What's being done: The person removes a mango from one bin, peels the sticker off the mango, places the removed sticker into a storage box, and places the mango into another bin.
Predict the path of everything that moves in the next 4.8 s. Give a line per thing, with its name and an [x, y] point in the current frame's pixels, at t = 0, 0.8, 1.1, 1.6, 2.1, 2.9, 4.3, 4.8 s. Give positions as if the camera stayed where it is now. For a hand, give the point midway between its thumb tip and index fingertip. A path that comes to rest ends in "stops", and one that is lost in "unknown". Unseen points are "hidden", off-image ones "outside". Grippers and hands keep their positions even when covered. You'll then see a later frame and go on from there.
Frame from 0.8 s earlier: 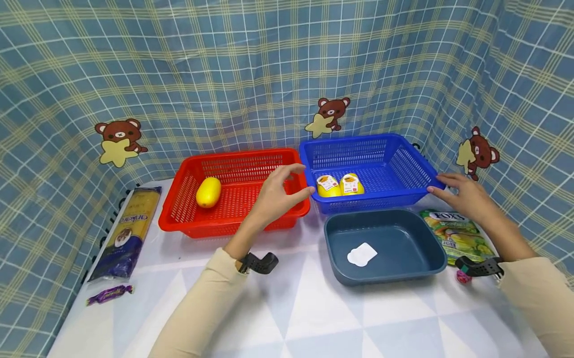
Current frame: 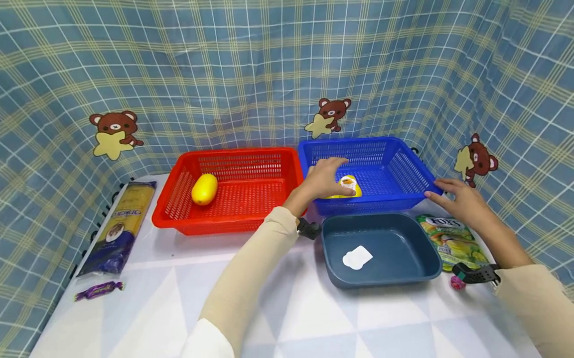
yellow mango: [351, 188] [351, 188] [350, 187] [354, 179] [347, 175] [334, 195] [300, 243] [291, 259]
white printed mango sticker: [349, 185] [349, 185] [350, 185] [354, 177] [345, 173] [329, 195] [293, 245] [285, 261]
left hand: [349, 175] [348, 181] [348, 183] [353, 178] [347, 174] [335, 195] [301, 242] [292, 258]

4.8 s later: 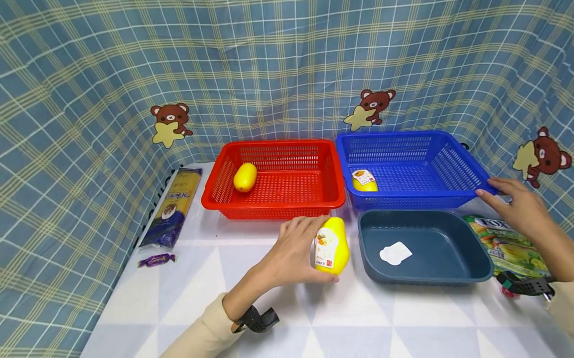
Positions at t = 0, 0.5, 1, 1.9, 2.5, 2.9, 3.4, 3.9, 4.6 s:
yellow mango: [331, 247] [321, 261] [318, 267] stops
white printed mango sticker: [326, 248] [316, 262] [312, 268] stops
left hand: [331, 247] [322, 259] [317, 269] stops
right hand: [485, 185] [484, 185] [485, 185] [436, 195] [372, 227] [346, 242] [326, 253] [318, 259] [318, 260]

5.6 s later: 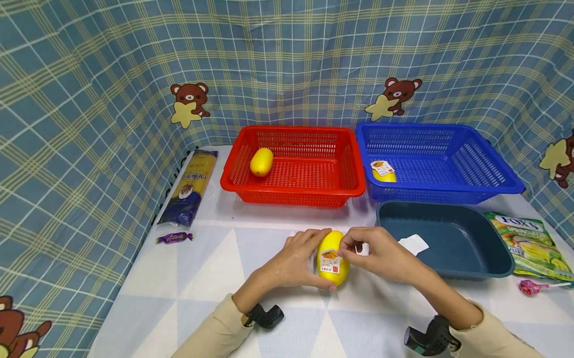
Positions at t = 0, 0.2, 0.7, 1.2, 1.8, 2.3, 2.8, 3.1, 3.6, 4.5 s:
white printed mango sticker: [330, 262] [330, 260] [332, 265] [356, 248] [397, 233] [429, 229] [445, 234] [449, 237] [445, 242] [449, 245]
right hand: [340, 256] [340, 258] [342, 258] [370, 242] [413, 232] [443, 226] [456, 229] [453, 232] [448, 238] [448, 239]

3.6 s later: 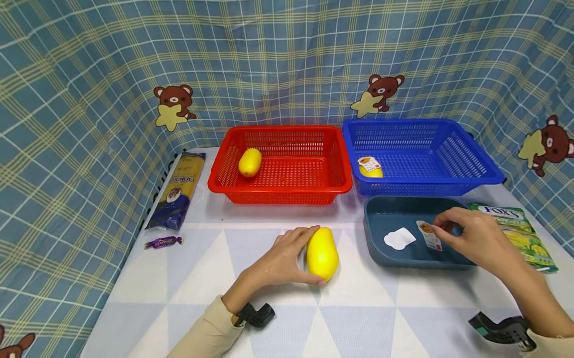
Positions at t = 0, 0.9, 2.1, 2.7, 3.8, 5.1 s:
white printed mango sticker: [430, 235] [433, 237] [418, 228] stops
left hand: [319, 254] [319, 255] [319, 254] [318, 254] [316, 253] [288, 213]
right hand: [433, 230] [432, 231] [357, 243] [330, 253] [319, 252] [321, 253]

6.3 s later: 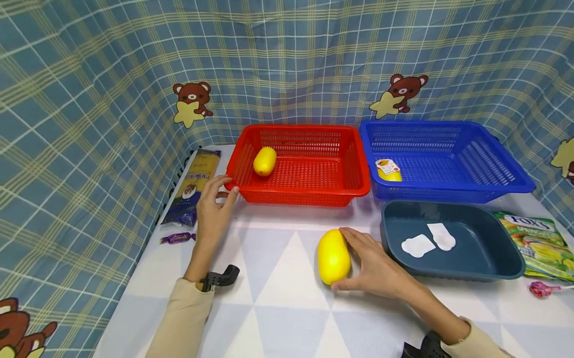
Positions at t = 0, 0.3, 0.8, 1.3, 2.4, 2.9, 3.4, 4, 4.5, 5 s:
yellow mango: [334, 258] [332, 247] [329, 204] [318, 164] [285, 136] [282, 151] [285, 162] stops
right hand: [333, 257] [332, 248] [330, 204] [318, 162] [281, 135] [278, 151] [281, 158] [284, 161] [283, 163] [292, 154]

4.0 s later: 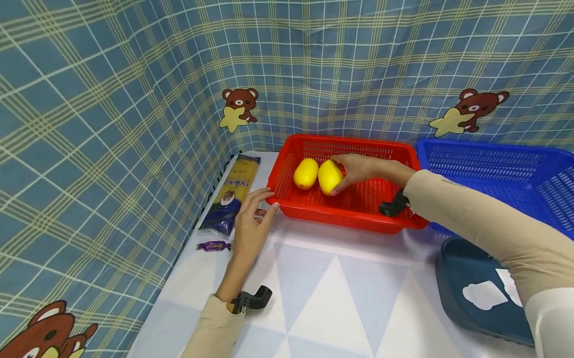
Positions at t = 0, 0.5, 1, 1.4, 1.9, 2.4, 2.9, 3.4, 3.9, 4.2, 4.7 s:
right hand: [329, 174] [327, 176] [339, 168] [363, 174] [403, 193] [449, 204] [503, 213] [543, 222] outside outside outside

